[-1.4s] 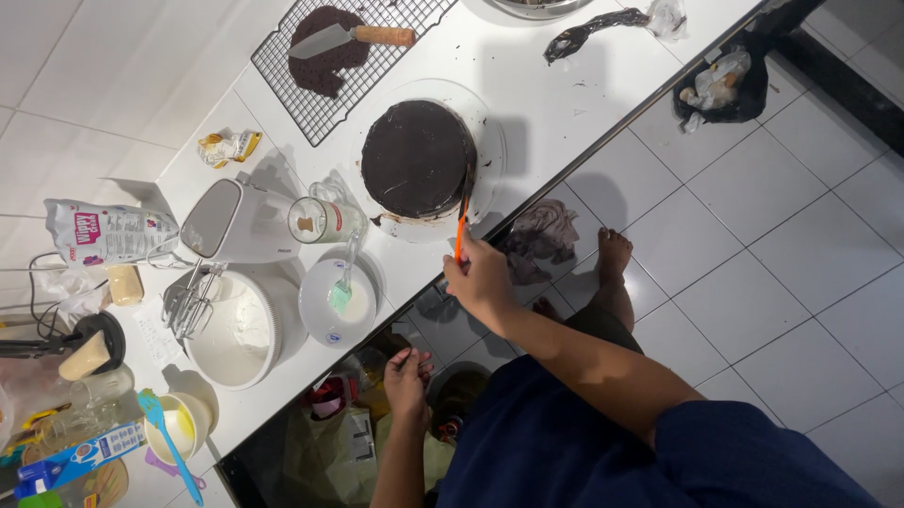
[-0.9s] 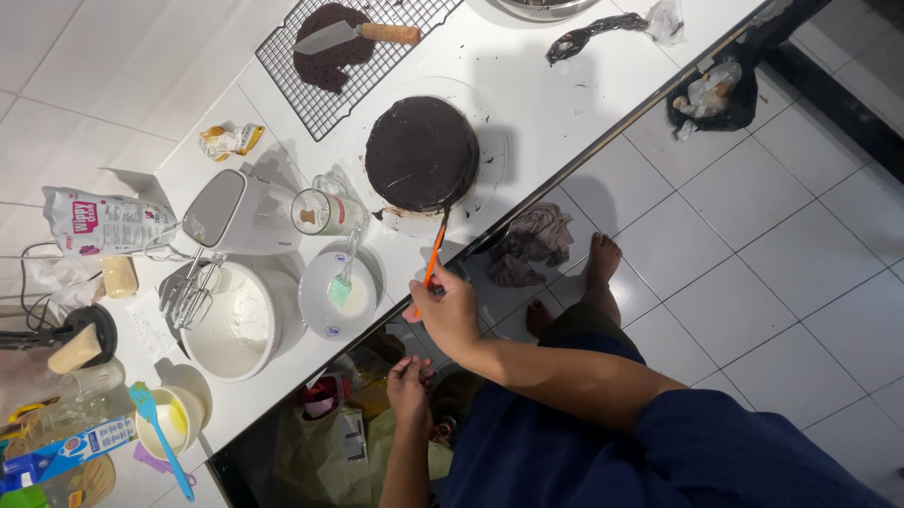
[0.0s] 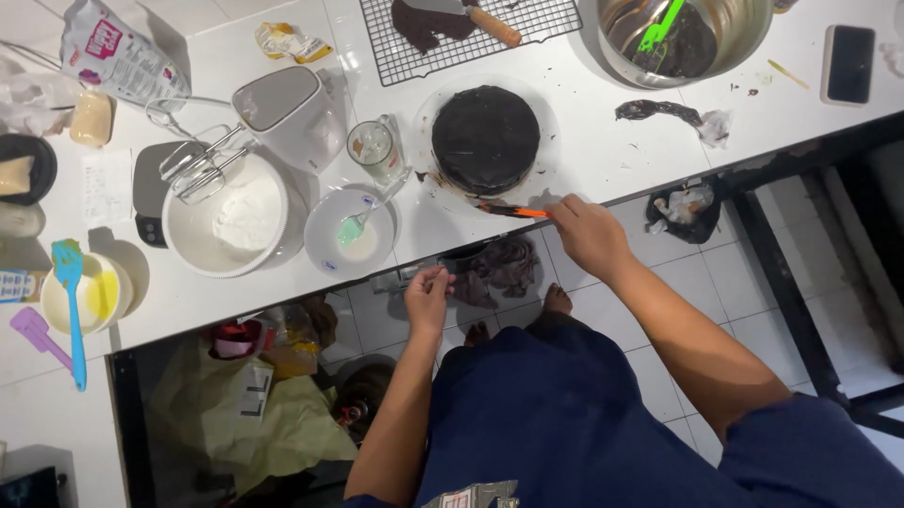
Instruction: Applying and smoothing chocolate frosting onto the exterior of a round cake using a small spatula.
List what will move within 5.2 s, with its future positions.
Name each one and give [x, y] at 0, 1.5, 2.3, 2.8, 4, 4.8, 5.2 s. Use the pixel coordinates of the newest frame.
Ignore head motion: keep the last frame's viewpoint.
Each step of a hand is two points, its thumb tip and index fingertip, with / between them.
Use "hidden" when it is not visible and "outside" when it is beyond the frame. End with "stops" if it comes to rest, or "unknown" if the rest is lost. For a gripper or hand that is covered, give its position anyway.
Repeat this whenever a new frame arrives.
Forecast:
orange spatula: [521, 212] [571, 164] [529, 190] [587, 146] [554, 131] [543, 138] [542, 121]
left hand: [444, 272]/[445, 271] [485, 218]/[486, 227] [501, 214]/[492, 223] [488, 220]/[480, 224] [463, 227]/[431, 223] [502, 213]/[463, 233] [474, 221]/[430, 226]
right hand: [554, 218]/[550, 213] [602, 162]/[598, 163] [560, 189]/[568, 193] [625, 138]/[625, 144] [575, 110]/[575, 113] [561, 118]/[556, 121] [556, 100]/[552, 103]

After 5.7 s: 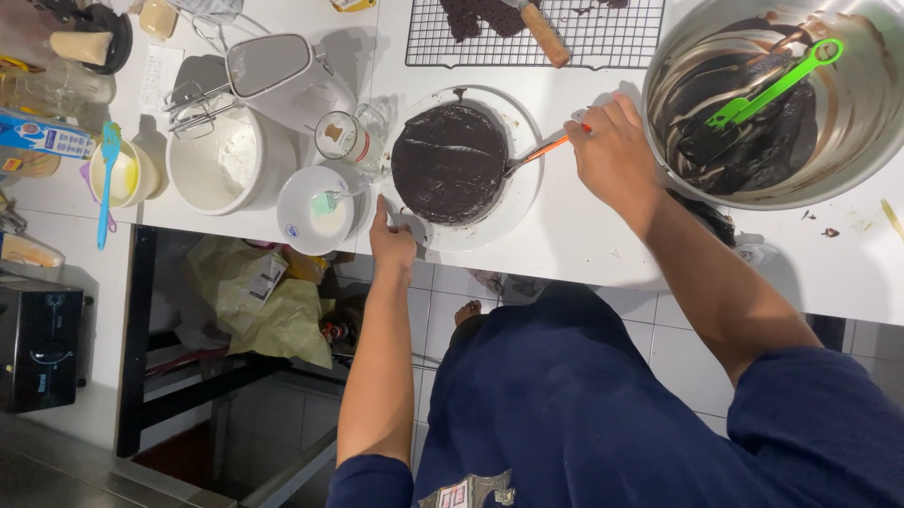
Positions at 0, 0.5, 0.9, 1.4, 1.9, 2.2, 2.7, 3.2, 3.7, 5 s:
orange spatula: [545, 148] [563, 188] [456, 233] [497, 219] [459, 240] [440, 229] [479, 230] [534, 193] [474, 222] [526, 243]
left hand: [400, 231]/[376, 199] [390, 218]/[382, 209] [389, 259]/[390, 251] [381, 280]/[381, 273] [382, 289]/[382, 282] [375, 296]/[374, 288] [386, 291]/[385, 284] [394, 307]/[392, 299] [385, 309]/[382, 303] [452, 265]/[442, 263]
right hand: [586, 133]/[571, 125] [606, 204]/[602, 208] [492, 246]/[489, 243] [535, 238]/[533, 236] [497, 263]/[495, 261] [468, 264]/[469, 252] [511, 252]/[510, 246] [571, 198]/[570, 199] [511, 227]/[506, 224] [570, 258]/[561, 252]

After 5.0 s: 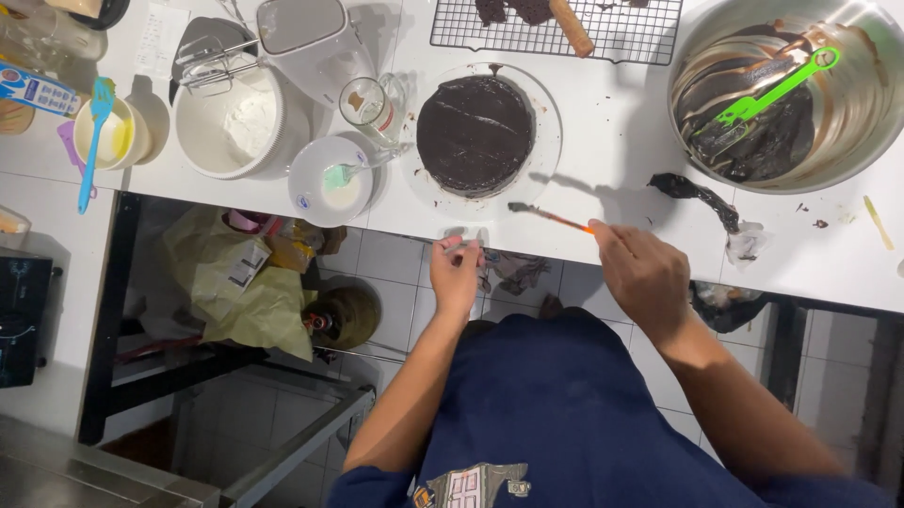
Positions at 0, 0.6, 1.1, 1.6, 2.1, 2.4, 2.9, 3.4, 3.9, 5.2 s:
orange spatula: [559, 219] [558, 202] [539, 189] [527, 177] [559, 191] [563, 216] [545, 199] [519, 184] [510, 161] [511, 186]
left hand: [471, 244]/[460, 243] [445, 263]/[443, 262] [436, 268]/[432, 265] [432, 266]/[428, 263] [431, 267]/[427, 264] [441, 264]/[440, 259] [440, 265]/[440, 258] [426, 270]/[424, 264] stops
right hand: [603, 234]/[593, 228] [601, 216]/[585, 210] [566, 193]/[576, 214] [554, 167]/[564, 190] [599, 199]/[592, 203] [595, 233]/[593, 228] [572, 210]/[574, 226] [541, 186]/[542, 188] [511, 158]/[519, 147] [507, 179]/[532, 173]

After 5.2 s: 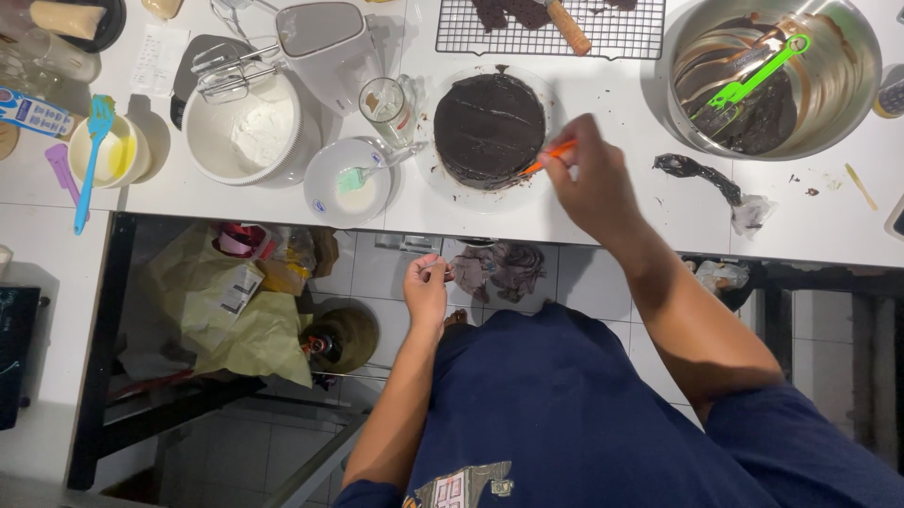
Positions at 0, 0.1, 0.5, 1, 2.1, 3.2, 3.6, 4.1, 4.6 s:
orange spatula: [545, 161] [579, 164] [502, 216] [516, 197] [556, 148] [593, 72] [651, 97] [604, 124] [559, 83]
left hand: [441, 262]/[437, 258] [442, 261]/[438, 259] [455, 257]/[452, 253] [475, 223]/[479, 222] [440, 207]/[414, 193] [480, 211]/[458, 218] [486, 207]/[467, 217] [477, 216]/[460, 219] [435, 209]/[408, 196]
right hand: [541, 155]/[565, 146] [585, 149]/[617, 137] [535, 231]/[536, 236] [548, 205]/[550, 216] [584, 132]/[589, 133] [646, 42]/[631, 54] [716, 111]/[717, 105] [607, 159]/[611, 163] [589, 97]/[579, 92]

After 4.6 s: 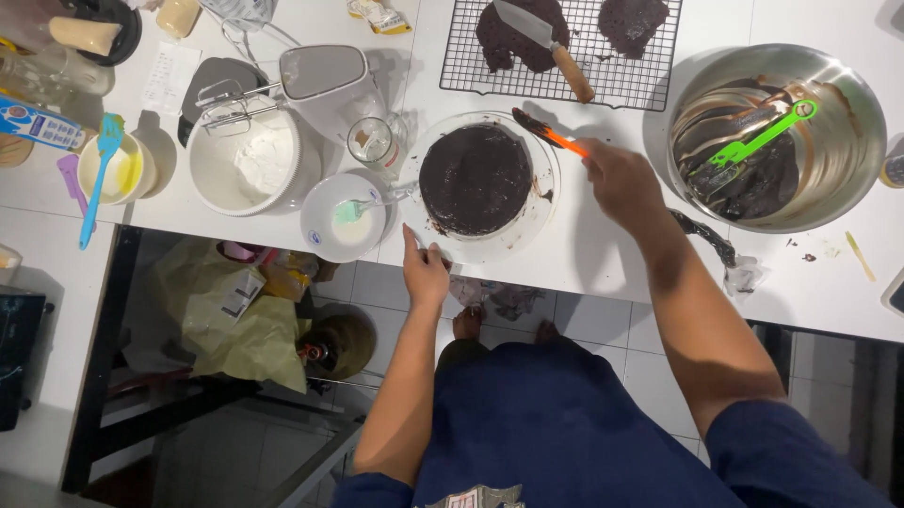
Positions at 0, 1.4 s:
orange spatula: [558, 138] [543, 262]
left hand: [428, 250]/[403, 233] [447, 251]/[418, 244]
right hand: [587, 155]/[578, 148] [568, 299]/[561, 282]

